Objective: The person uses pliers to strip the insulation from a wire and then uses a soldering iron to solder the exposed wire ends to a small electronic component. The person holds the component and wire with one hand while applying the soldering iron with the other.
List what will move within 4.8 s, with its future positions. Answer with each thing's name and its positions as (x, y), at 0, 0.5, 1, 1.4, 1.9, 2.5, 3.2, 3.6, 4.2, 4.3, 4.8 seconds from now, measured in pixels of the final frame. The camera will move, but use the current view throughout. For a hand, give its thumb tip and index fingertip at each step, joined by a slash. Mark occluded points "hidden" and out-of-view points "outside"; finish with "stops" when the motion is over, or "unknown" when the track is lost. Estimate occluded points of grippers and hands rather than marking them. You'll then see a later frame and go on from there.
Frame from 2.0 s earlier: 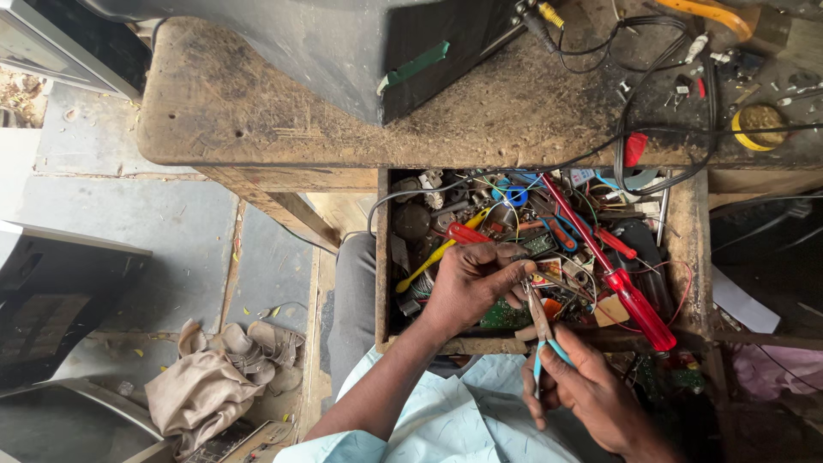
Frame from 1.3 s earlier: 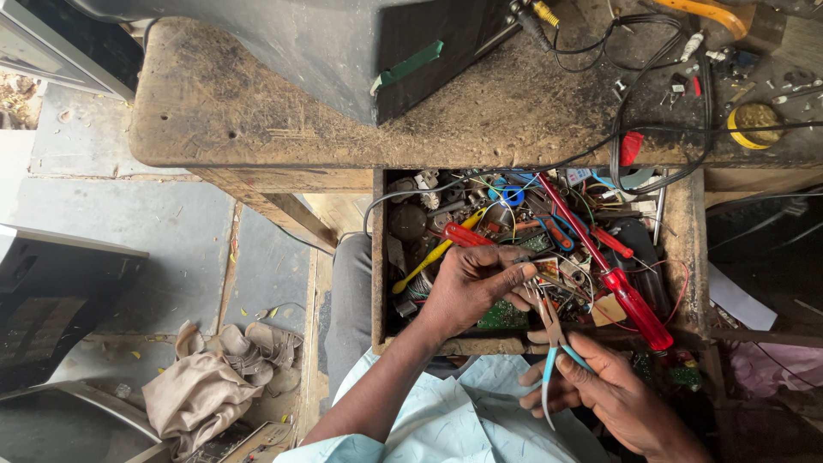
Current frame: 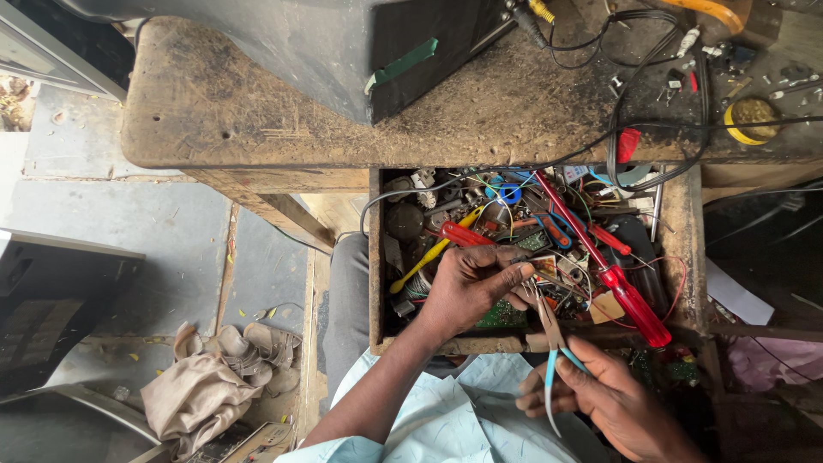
small metal-tabbed electronic component: (530, 280) (529, 280) (524, 262) (530, 265) (532, 274) (534, 280) stops
left hand: (525, 269)/(533, 266) (527, 267)/(535, 259) (522, 264)/(531, 250) (522, 273)/(531, 250) (525, 278)/(534, 265) (525, 286)/(537, 273) (525, 282)/(535, 269) (532, 288)/(537, 274) stops
right hand: (563, 359)/(533, 342) (563, 358)/(532, 338) (561, 359)/(535, 345) (560, 364)/(529, 346) (560, 352)/(525, 340) (555, 344)/(521, 322) (562, 346)/(527, 334) (555, 358)/(524, 343) (555, 356)/(526, 342) (555, 354)/(525, 342) (554, 349)/(528, 355)

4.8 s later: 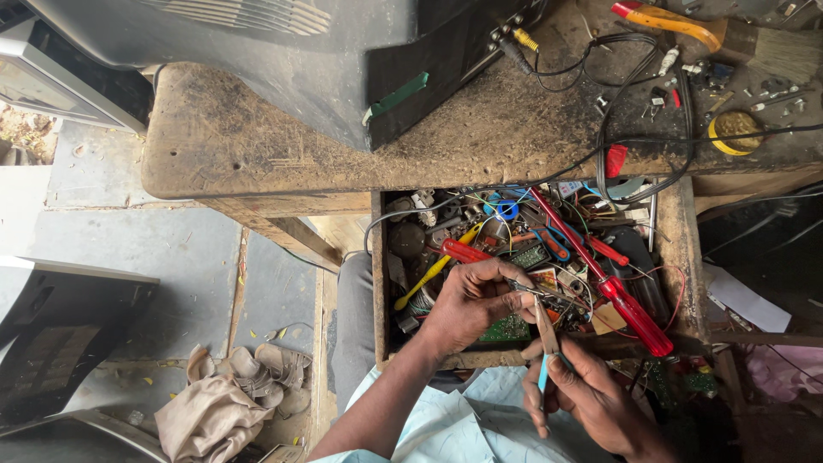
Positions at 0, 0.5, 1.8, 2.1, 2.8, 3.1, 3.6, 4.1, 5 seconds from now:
blue-handled needle-nose pliers: (549, 345) (554, 348) (551, 348) (555, 346) (551, 343) (550, 341) (552, 344) (552, 346) (601, 340)
right hand: (553, 357)/(529, 364) (560, 361)/(540, 369) (561, 362)/(527, 355) (562, 359)/(529, 354) (552, 359)/(528, 352) (549, 356)/(527, 343) (553, 358)/(522, 338) (559, 361)/(534, 372) (610, 356)/(564, 341)

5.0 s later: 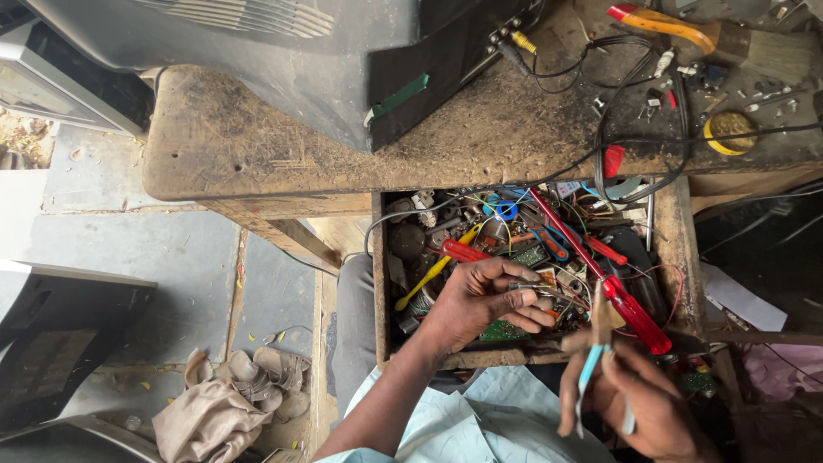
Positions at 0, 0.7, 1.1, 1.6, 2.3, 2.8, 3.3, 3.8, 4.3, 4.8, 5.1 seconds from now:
blue-handled needle-nose pliers: (601, 338) (600, 321) (582, 342) (561, 354) (549, 348) (546, 345) (543, 345) (547, 348) (569, 342) (575, 339) (586, 323)
left hand: (528, 293)/(538, 280) (527, 282)/(544, 273) (523, 282)/(530, 271) (525, 279)/(538, 262) (531, 286)/(540, 268) (530, 288)/(540, 270) (530, 288)/(535, 279) (526, 282)/(538, 269) (523, 281)/(532, 259) (526, 293)/(530, 252) (529, 288)/(533, 283)
right hand: (610, 354)/(564, 340) (599, 342)/(572, 318) (585, 359)/(563, 350) (567, 376)/(544, 377) (552, 370)/(530, 370) (553, 366)/(531, 369) (548, 361)/(522, 342) (554, 370)/(527, 362) (578, 364)/(550, 355) (577, 369)/(556, 347) (591, 349)/(595, 317)

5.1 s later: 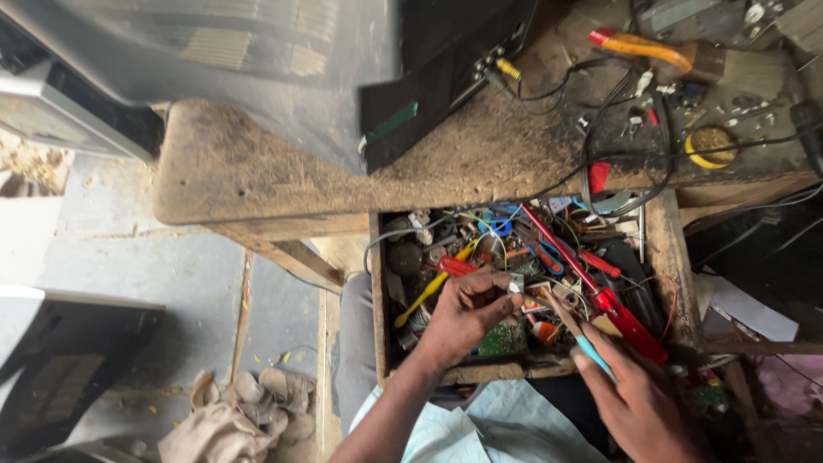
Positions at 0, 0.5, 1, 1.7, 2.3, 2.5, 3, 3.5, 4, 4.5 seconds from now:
blue-handled needle-nose pliers: (576, 332) (539, 299) (540, 305) (542, 314) (525, 292) stops
small metal-tabbed electronic component: (517, 284) (520, 284) (530, 292) (545, 303) (592, 246) (591, 162) (638, 131) (613, 118) (780, 121) (739, 144)
left hand: (519, 299)/(524, 294) (523, 294)/(524, 289) (529, 316)/(529, 302) (521, 310)/(525, 288) (510, 305)/(508, 287) (511, 312)/(506, 295) (501, 315)/(497, 297) (504, 314)/(501, 297) stops
right hand: (582, 358)/(586, 326) (543, 313)/(550, 284) (552, 323)/(547, 292) (560, 316)/(563, 290) (584, 255)/(599, 232) (589, 179)/(604, 155) (638, 137)/(652, 121) (602, 134)/(619, 108) (767, 140)/(781, 115) (748, 151)/(757, 136)

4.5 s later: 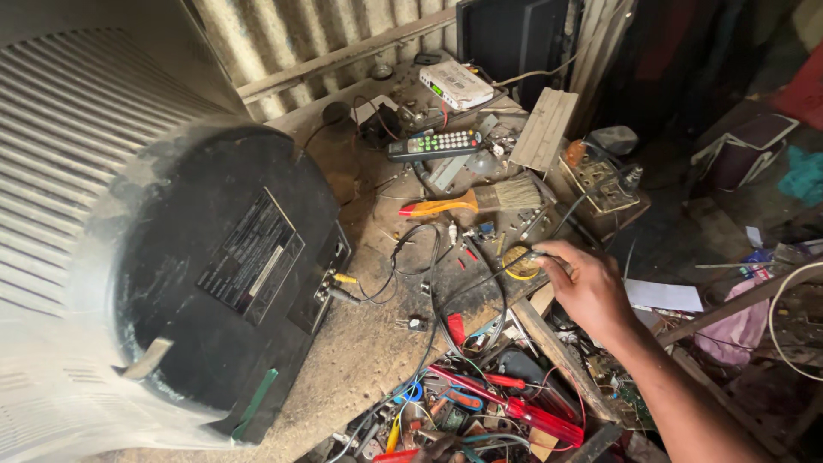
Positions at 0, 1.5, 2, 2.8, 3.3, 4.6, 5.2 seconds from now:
small metal-tabbed electronic component: (532, 256) hidden (497, 435) (389, 428) (385, 429) (396, 440) (395, 442)
black-handled soldering iron: (566, 216) (566, 216) (566, 216) (594, 220) (621, 288) (569, 410) (575, 402)
left hand: (467, 445)/(456, 430) (471, 458)/(456, 437) (497, 450)/(494, 432) (388, 446)/(387, 429) (387, 442)/(393, 437) (397, 452)/(399, 441) (398, 451)/(394, 438)
right hand: (541, 260)/(540, 245) (565, 313)/(566, 301) (511, 439)/(508, 422) (587, 228)/(607, 225) (616, 350)/(619, 337) (614, 438)/(602, 413) (638, 432)/(608, 409)

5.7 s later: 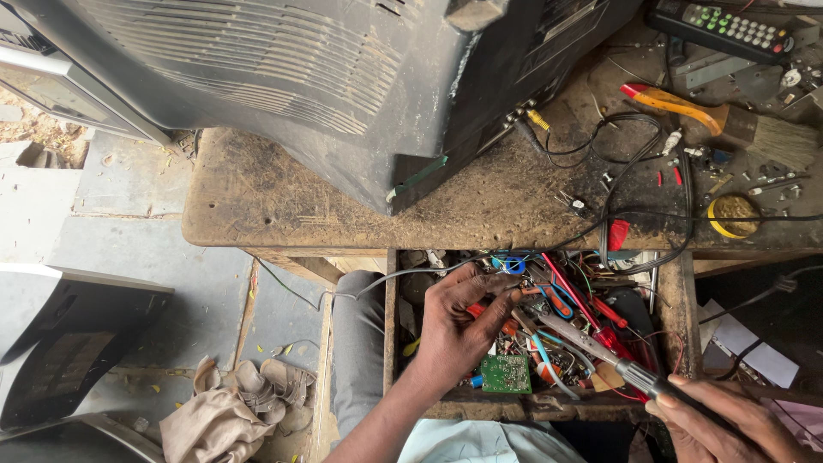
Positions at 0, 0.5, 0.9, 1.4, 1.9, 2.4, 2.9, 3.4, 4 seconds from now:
small metal-tabbed electronic component: (517, 288) (510, 284) (503, 283) (492, 282) (499, 283) (504, 286) (506, 286) (506, 286) (499, 284)
black-handled soldering iron: (630, 370) (632, 374) (677, 365) (736, 255) (702, 351) (648, 365) (635, 367) (622, 367) (637, 368)
left hand: (514, 299)/(518, 281) (506, 293)/(511, 285) (495, 287)/(501, 286) (487, 287)/(490, 271) (488, 288)/(491, 274) (497, 290)/(500, 279) (498, 293)/(501, 278) (500, 293)/(502, 283) (492, 291)/(494, 281)
right hand: (670, 421)/(671, 402) (673, 412)/(670, 391) (706, 399)/(706, 385) (776, 305)/(792, 300) (734, 388)/(732, 369) (682, 396)/(705, 376) (657, 416)/(660, 383) (646, 413)/(650, 393) (674, 419)/(675, 395)

